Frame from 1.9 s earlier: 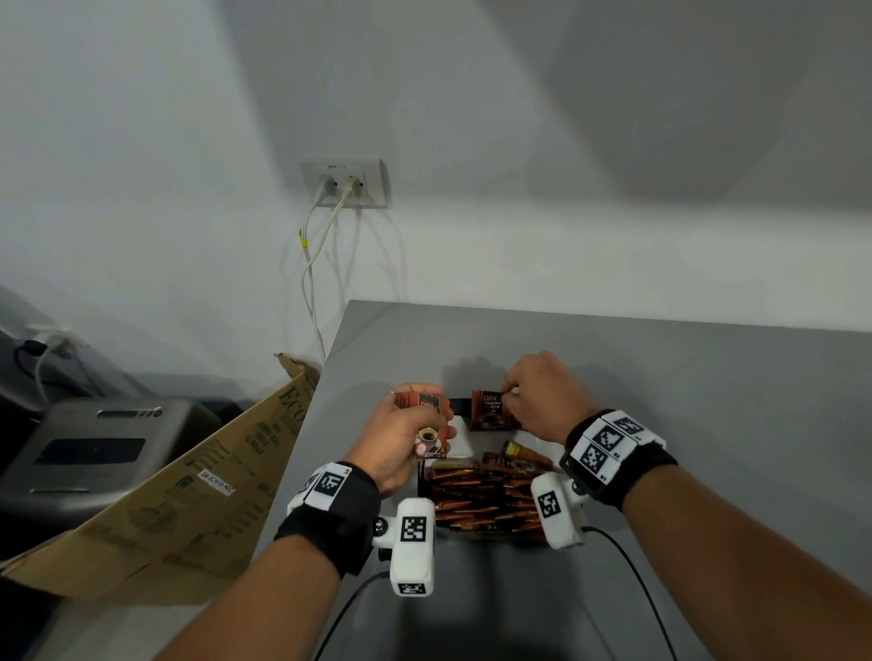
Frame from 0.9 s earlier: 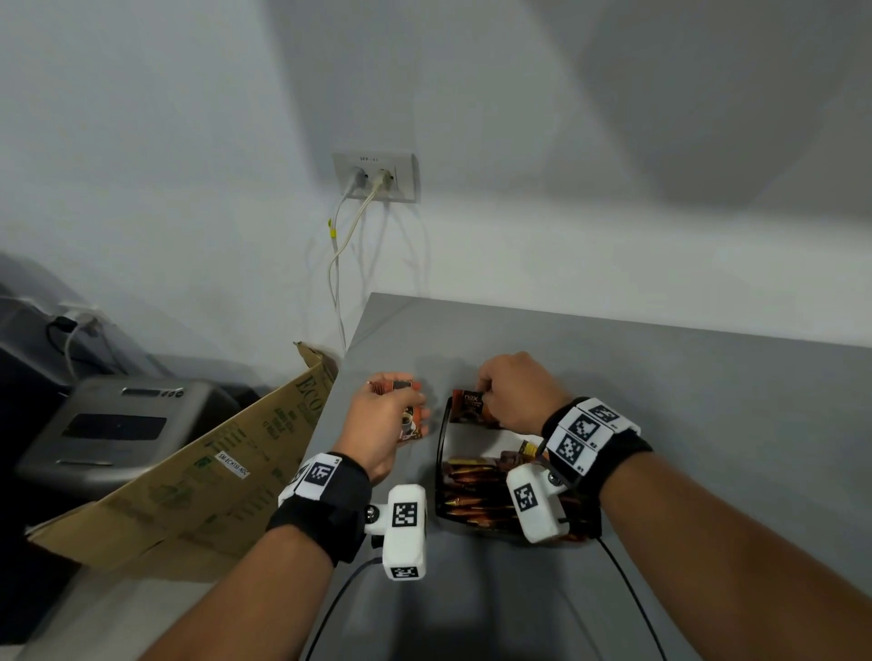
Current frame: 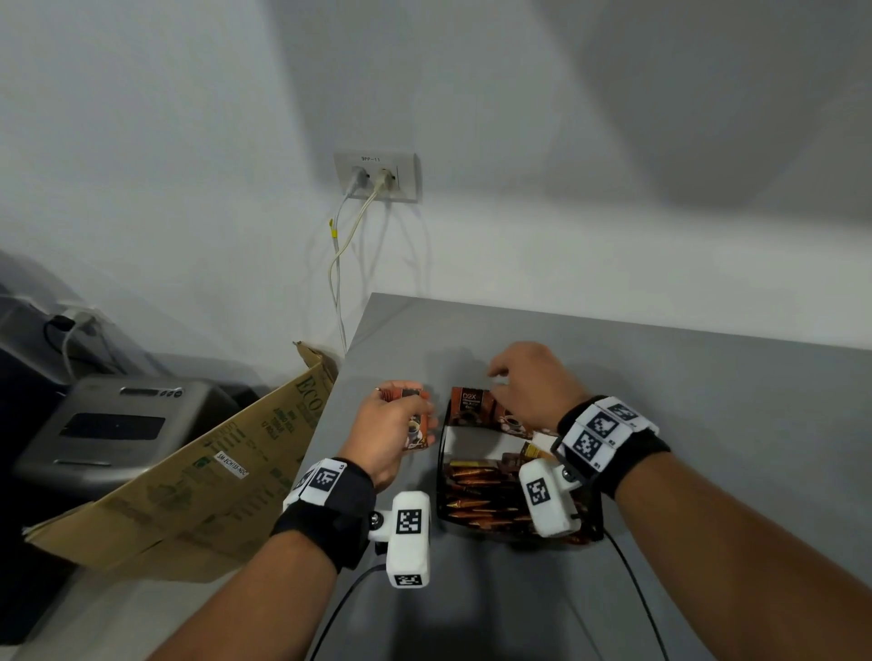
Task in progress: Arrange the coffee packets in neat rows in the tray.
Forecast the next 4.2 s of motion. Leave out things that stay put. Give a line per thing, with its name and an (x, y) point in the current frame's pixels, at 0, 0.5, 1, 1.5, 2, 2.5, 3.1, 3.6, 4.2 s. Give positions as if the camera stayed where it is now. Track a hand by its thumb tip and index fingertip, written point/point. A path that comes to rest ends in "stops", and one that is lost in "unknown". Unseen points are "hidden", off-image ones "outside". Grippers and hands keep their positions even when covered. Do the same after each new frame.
small stack of red coffee packets: (413, 416) (423, 416) (431, 416) (477, 394) (452, 411) (452, 414) (459, 415) (447, 395) (439, 406)
red and black coffee packet: hidden hidden hidden (573, 391) (562, 424) (562, 423) (567, 418) stops
red and black coffee packet: hidden hidden hidden hidden hidden hidden hidden (521, 395) (502, 412)
left hand: (428, 408)/(429, 393) (437, 407)/(439, 396) (429, 424)/(443, 398) (498, 394)/(496, 376) (468, 409)/(470, 391) (471, 414)/(473, 397) (459, 425)/(475, 402) (467, 397)/(464, 378) (460, 409)/(458, 391)
right hand: (498, 382)/(491, 376) (532, 394)/(530, 402) (526, 390)/(524, 392) (568, 372)/(556, 368) (578, 408)/(550, 415) (577, 403)/(551, 410) (571, 399)/(553, 392) (539, 376)/(528, 375) (527, 402)/(517, 405)

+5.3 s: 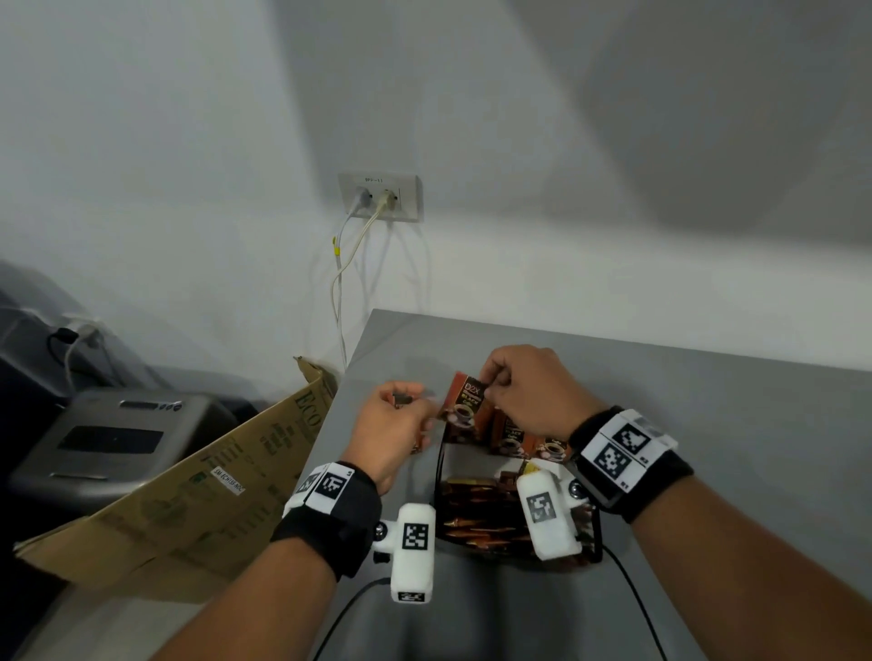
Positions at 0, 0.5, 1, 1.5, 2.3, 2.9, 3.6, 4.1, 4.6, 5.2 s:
small stack of red coffee packets: (410, 414) (401, 433) (405, 434) (433, 423) (410, 427) (416, 432) (423, 435) (438, 408) (429, 418) (429, 420)
red and black coffee packet: (467, 403) (464, 423) (463, 428) (472, 429) hidden hidden hidden hidden hidden hidden
red and black coffee packet: hidden hidden hidden hidden hidden hidden hidden (500, 397) (510, 435) (512, 432)
left hand: (434, 405)/(426, 390) (417, 419)/(414, 401) (421, 424)/(418, 405) (441, 424)/(446, 399) (412, 430)/(421, 426) (422, 438)/(422, 444) (434, 441)/(435, 423) (473, 409)/(462, 395) (451, 429)/(452, 411) (453, 433)/(452, 414)
right hand: (491, 387)/(480, 388) (500, 408)/(484, 415) (487, 415)/(474, 418) (487, 398)/(479, 389) (495, 422)/(479, 426) (491, 419)/(473, 421) (490, 417)/(478, 418) (525, 380)/(514, 380) (531, 419)/(515, 428) (538, 415)/(521, 423)

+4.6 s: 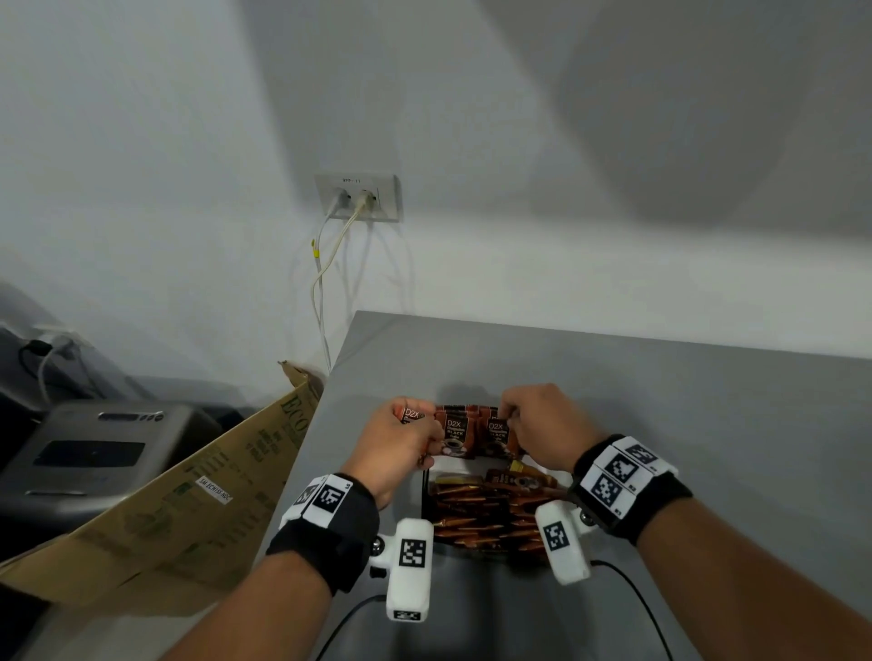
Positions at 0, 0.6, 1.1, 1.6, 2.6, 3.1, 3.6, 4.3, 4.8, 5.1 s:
left hand: (436, 428)/(437, 411) (439, 432)/(438, 413) (436, 432)/(437, 413) (438, 434)/(445, 419) (460, 431)/(455, 418) (444, 442)/(445, 427) (447, 444)/(447, 430) (448, 447)/(448, 434) (443, 451)/(444, 439) (452, 453)/(452, 441)
right hand: (516, 415)/(501, 425) (523, 411)/(506, 420) (523, 421)/(505, 426) (518, 415)/(506, 419) (573, 441)/(567, 435) (561, 432)/(549, 435) (569, 430)/(556, 441) (528, 461)/(525, 476) (509, 470)/(513, 468) (503, 471)/(506, 468)

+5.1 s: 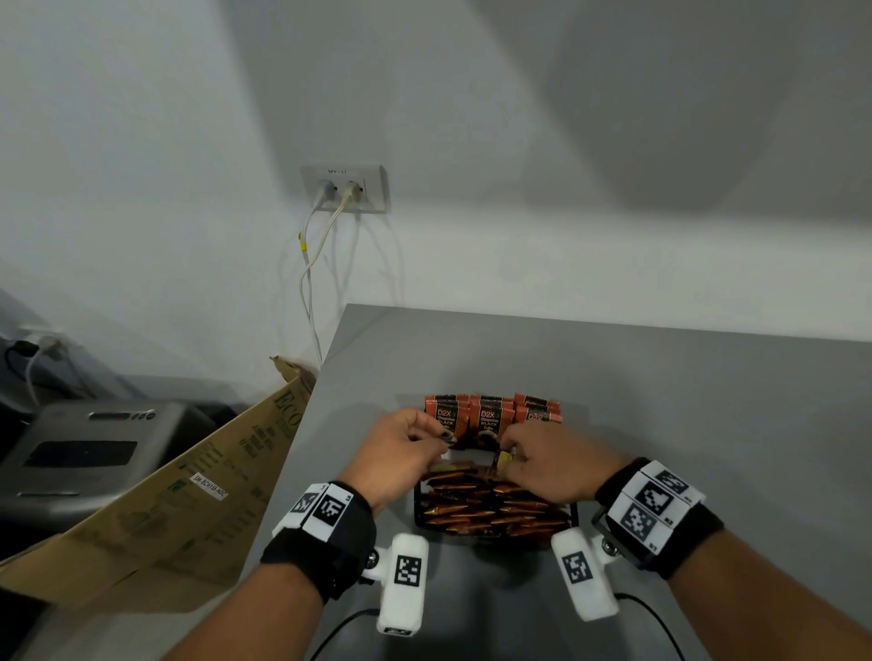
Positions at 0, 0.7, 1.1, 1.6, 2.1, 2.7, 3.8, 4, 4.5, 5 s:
handful of red-orange coffee packets: hidden (475, 461) (479, 464) (460, 447) (421, 430) (498, 403) (490, 446) (491, 449) (478, 426) (476, 410)
left hand: (443, 442)/(443, 431) (447, 471)/(460, 443) (448, 465)/(468, 454) (439, 455)/(453, 437) (406, 431)/(418, 418) (472, 414)/(487, 381) (519, 454)/(531, 424) (511, 442)/(529, 414) (489, 404)/(500, 397) (482, 406)/(484, 379)
right hand: (494, 458)/(497, 455) (506, 469)/(494, 456) (502, 474)/(491, 453) (495, 469)/(496, 465) (516, 444)/(501, 443) (516, 392)/(502, 385) (482, 508)/(466, 378) (487, 499)/(458, 397) (511, 420)/(513, 410) (517, 426)/(538, 381)

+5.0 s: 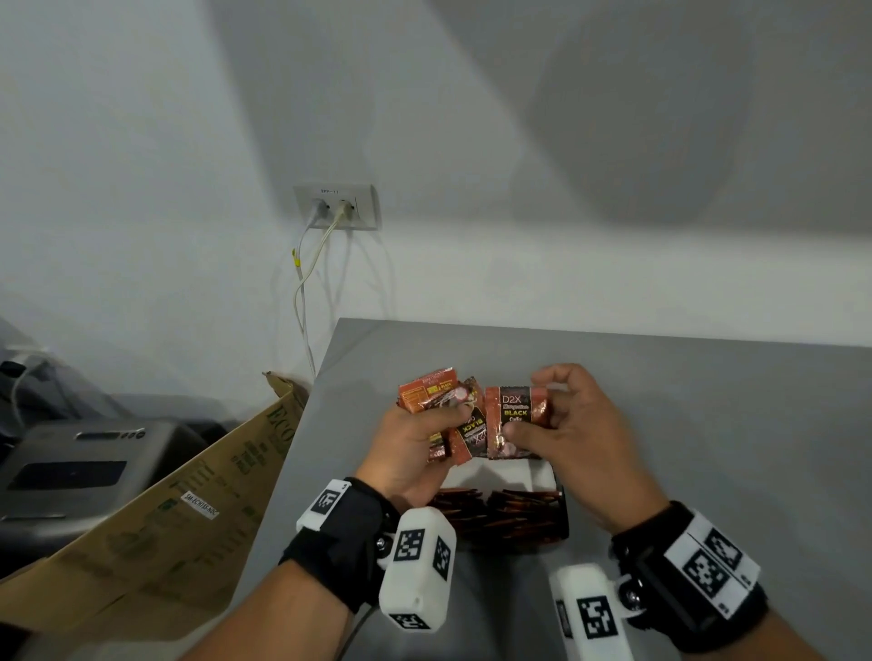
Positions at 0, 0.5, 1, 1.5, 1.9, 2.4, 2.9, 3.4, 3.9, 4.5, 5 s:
handful of red-orange coffee packets: (466, 416) (488, 422) (476, 395) (484, 389) (485, 393) (483, 390) (484, 394) (482, 395) (482, 389) (482, 392) (488, 400)
left hand: (472, 412)/(474, 386) (487, 434)/(488, 387) (467, 397)/(475, 385) (466, 371)/(478, 374) (481, 391)/(493, 376) (477, 390)/(470, 354) (486, 401)/(481, 375) (482, 395)/(481, 383) (473, 418)/(467, 374) (476, 393)/(469, 357) (490, 422)/(486, 389)
right hand: (505, 430)/(524, 386) (515, 408)/(502, 396) (512, 385)/(506, 373) (519, 379)/(508, 369) (507, 385)/(495, 371) (504, 394)/(492, 374) (507, 391)/(493, 373) (504, 394)/(493, 373) (510, 378)/(499, 361) (506, 392)/(498, 372) (510, 396)/(493, 376)

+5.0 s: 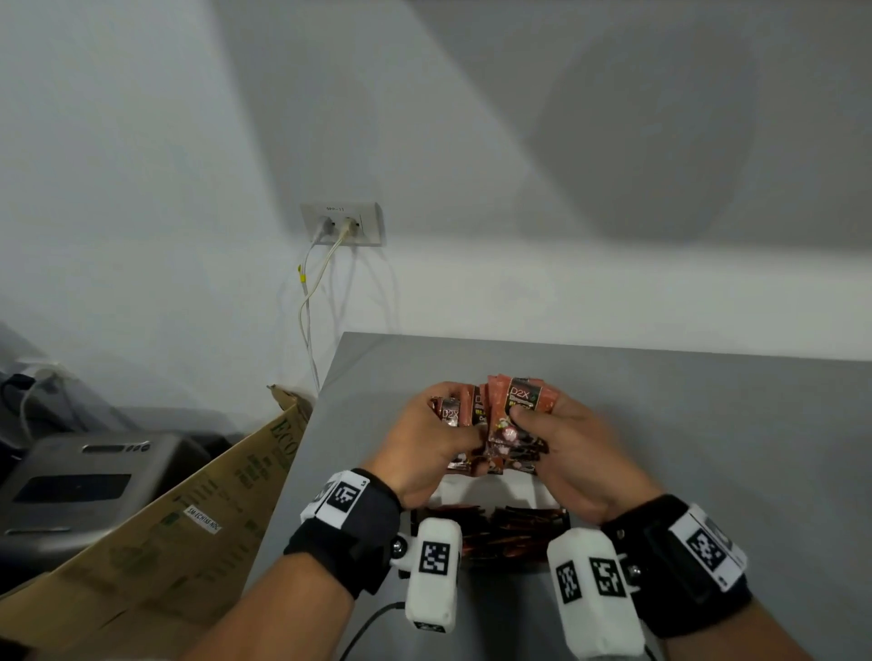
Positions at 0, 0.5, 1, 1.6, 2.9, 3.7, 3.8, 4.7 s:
handful of red-orange coffee packets: (490, 416) (494, 418) (498, 422) (484, 410) (466, 425) (462, 444) (462, 446) (409, 440)
left hand: (492, 438)/(489, 405) (468, 425)/(471, 398) (449, 414)/(460, 392) (470, 420)/(460, 390) (483, 422)/(501, 423) (481, 445)/(497, 417) (481, 447)/(498, 422) (419, 443)/(430, 428)
right hand: (512, 412)/(496, 391) (521, 409)/(502, 393) (528, 400)/(508, 391) (507, 404)/(490, 389) (455, 486)/(492, 348) (459, 489)/(432, 402) (458, 492)/(432, 396) (547, 443)/(527, 445)

